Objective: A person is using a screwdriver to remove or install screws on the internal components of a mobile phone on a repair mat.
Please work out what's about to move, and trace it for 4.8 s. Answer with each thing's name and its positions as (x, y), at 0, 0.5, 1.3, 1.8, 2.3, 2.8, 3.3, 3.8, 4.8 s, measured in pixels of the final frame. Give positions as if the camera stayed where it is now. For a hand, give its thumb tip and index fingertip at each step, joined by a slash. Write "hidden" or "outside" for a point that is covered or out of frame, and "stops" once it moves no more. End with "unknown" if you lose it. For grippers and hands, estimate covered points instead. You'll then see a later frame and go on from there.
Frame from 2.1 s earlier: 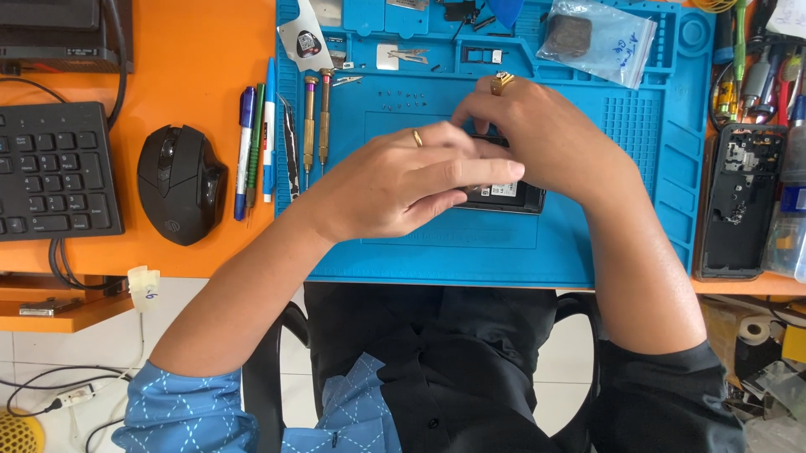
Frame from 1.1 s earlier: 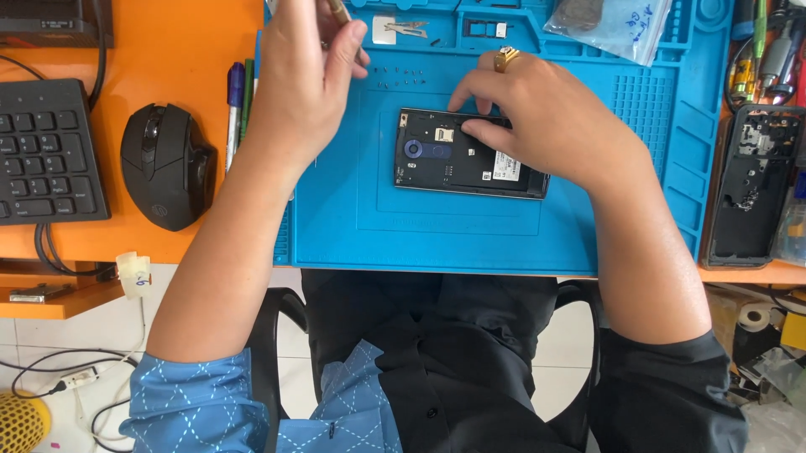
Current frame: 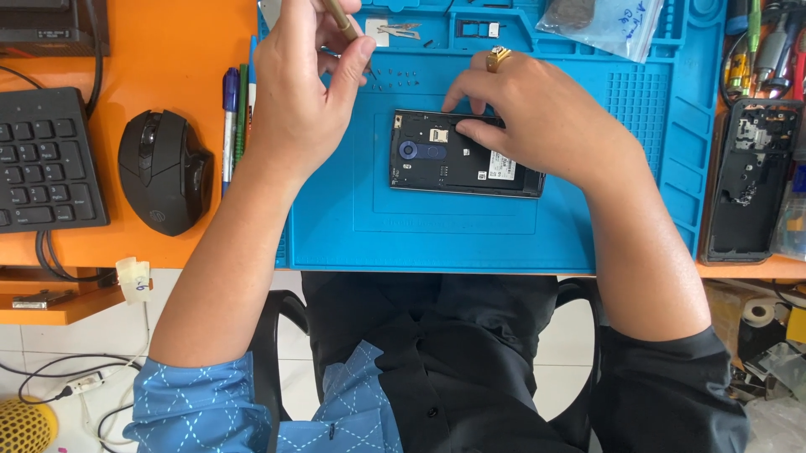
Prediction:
gold precision screwdriver: (343, 21) (350, 28) (347, 26) (347, 28) (357, 42) (385, 149) (380, 152) (396, 170) (397, 168)
left hand: (372, 38)/(353, 11) (374, 43)/(361, 20) (367, 42)/(359, 18) (368, 42)/(361, 18) (380, 55)/(360, 17) (402, 175)/(393, 117) (399, 176)/(387, 121) (399, 178)/(414, 148) (409, 174)/(408, 145)

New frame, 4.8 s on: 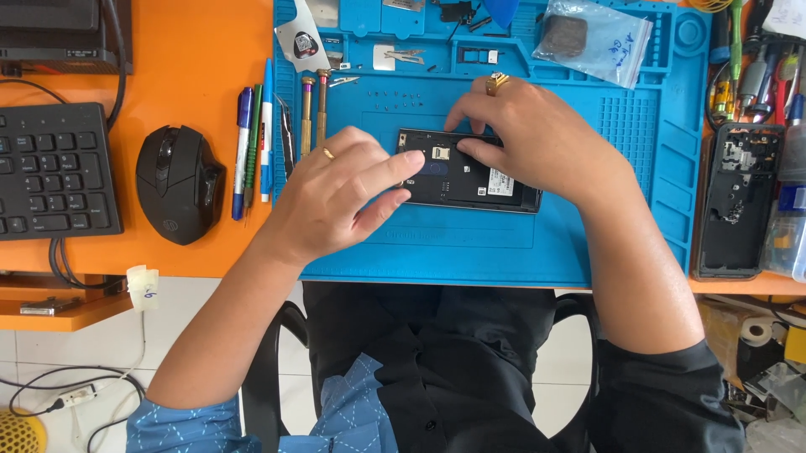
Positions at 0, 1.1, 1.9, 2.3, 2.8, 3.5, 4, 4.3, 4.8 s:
black phone with back cover off: (467, 171) (466, 171) (470, 171) (478, 165) (537, 121) (478, 180) stops
gold precision screwdriver: (401, 182) (343, 67) (307, 71) (310, 76) (368, 44) (355, 40) (366, 66) (391, 69) (394, 70)
left hand: (412, 189)/(412, 162) (364, 80)/(358, 68) (330, 77)/(320, 66) (328, 80)/(324, 67) (391, 70)/(388, 39) (361, 47)/(350, 31) (369, 50)/(364, 37) (397, 64)/(394, 49) (400, 69)/(394, 50)
right hand: (464, 146)/(453, 128) (469, 153)/(454, 125) (514, 221)/(520, 147) (547, 182)/(514, 123) (545, 85)/(561, 13) (422, 203)/(412, 147) (422, 144)/(425, 119) (416, 127)/(425, 109) (422, 118)/(435, 116)

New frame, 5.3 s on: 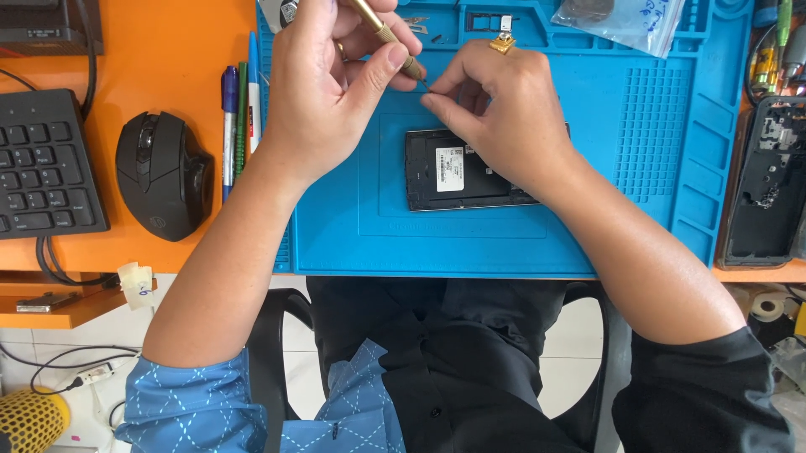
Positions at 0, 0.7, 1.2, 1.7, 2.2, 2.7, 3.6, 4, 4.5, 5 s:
gold precision screwdriver: (389, 42) (371, 41) (352, 36) (341, 32) (389, 63) (399, 84) (410, 103) (410, 101) (413, 107) (343, 52)
left hand: (403, 49)/(392, 17) (373, 21)/(359, 7) (357, 20)/(345, 11) (345, 10)/outside (410, 78)/(381, 21) (417, 110)/(407, 39) (423, 108)/(438, 89) (428, 111)/(439, 80) (433, 120)/(445, 76) (343, 29)/(331, 19)
right hand: (425, 99)/(443, 98) (430, 97)/(436, 84) (437, 84)/(439, 85) (439, 86)/(438, 87) (437, 131)/(431, 125) (436, 137)/(432, 124) (441, 141)/(435, 123) (440, 141)/(432, 121) (439, 139)/(429, 119) (439, 138)/(435, 123)

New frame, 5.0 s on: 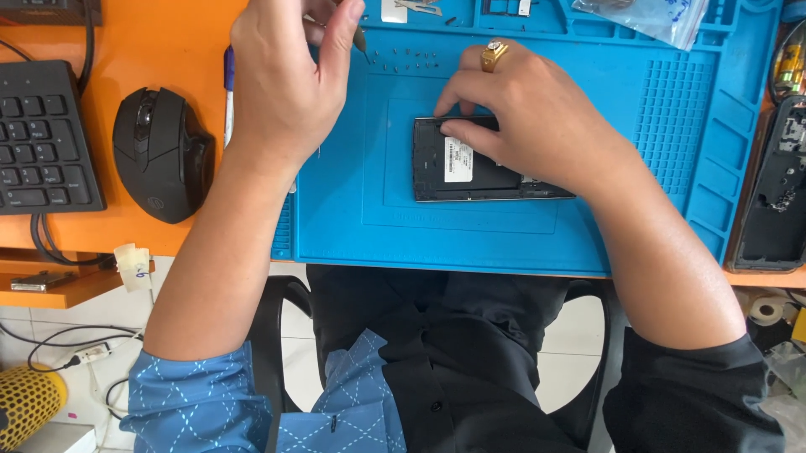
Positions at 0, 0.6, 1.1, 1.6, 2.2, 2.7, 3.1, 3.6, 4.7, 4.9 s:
gold precision screwdriver: (354, 30) (382, 43) (385, 43) (389, 47) (391, 69) (423, 132) (423, 142) hidden hidden hidden
left hand: (355, 6)/outside (389, 32)/outside (386, 33)/outside (397, 51)/outside (402, 74)/(387, 25) (432, 140)/(440, 116) (436, 143)/(445, 133) (437, 152)/(446, 142) (449, 168)/(472, 165) (451, 179)/(463, 166)
right hand: (450, 127)/(446, 111) (429, 102)/(433, 84) (435, 90)/(446, 92) (436, 90)/(446, 90) (451, 138)/(460, 97) (479, 114)/(480, 98) stops

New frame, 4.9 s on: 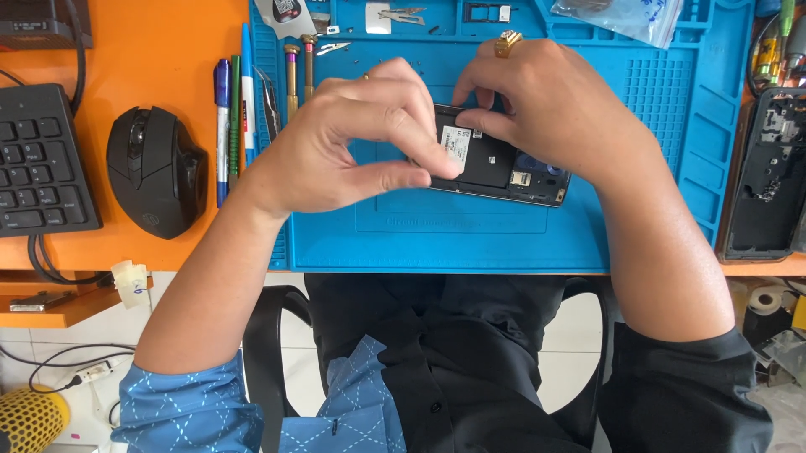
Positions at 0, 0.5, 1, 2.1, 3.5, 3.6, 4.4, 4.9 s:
gold precision screwdriver: hidden (363, 71) (329, 26) (372, 61) (375, 62) (374, 62) (395, 78) (399, 107)
left hand: (439, 184)/(451, 171) (362, 47)/(359, 41) (320, 0)/(311, 2) (369, 47)/(339, 22) (368, 47)/(335, 25) (366, 46)/(333, 24) (392, 71)/(373, 47) (418, 120)/(404, 88)
right hand: (464, 122)/(462, 104) (463, 122)/(463, 109) (449, 118)/(451, 100) (416, 102)/(432, 103) (419, 97)/(435, 93) (420, 97)/(437, 92) (419, 98)/(443, 93) (443, 123)/(439, 110)

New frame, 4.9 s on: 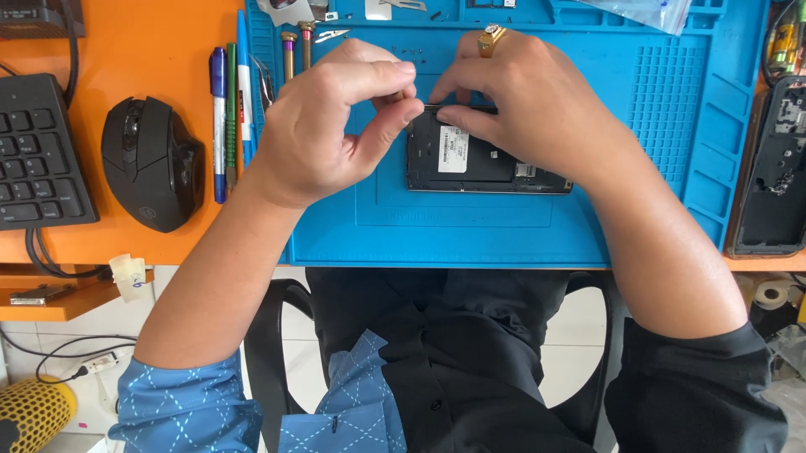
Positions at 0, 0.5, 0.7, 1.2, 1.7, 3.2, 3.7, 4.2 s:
gold precision screwdriver: (397, 97) (417, 112) (417, 114) (418, 119) (421, 120) (408, 55) outside (360, 24)
left hand: (417, 110)/(402, 77) (421, 113)/(439, 100) (427, 114)/(432, 104) (439, 137)/(430, 110) (425, 117)/(439, 117) (426, 100)/outside (352, 0)/outside (387, 40)/outside
right hand: (444, 115)/(440, 100) (437, 108)/(456, 105) (436, 114)/(451, 105) (436, 113)/(447, 106) (435, 113)/(452, 104) (443, 118)/(450, 101) (440, 113)/(444, 101) (420, 103)/(421, 69)

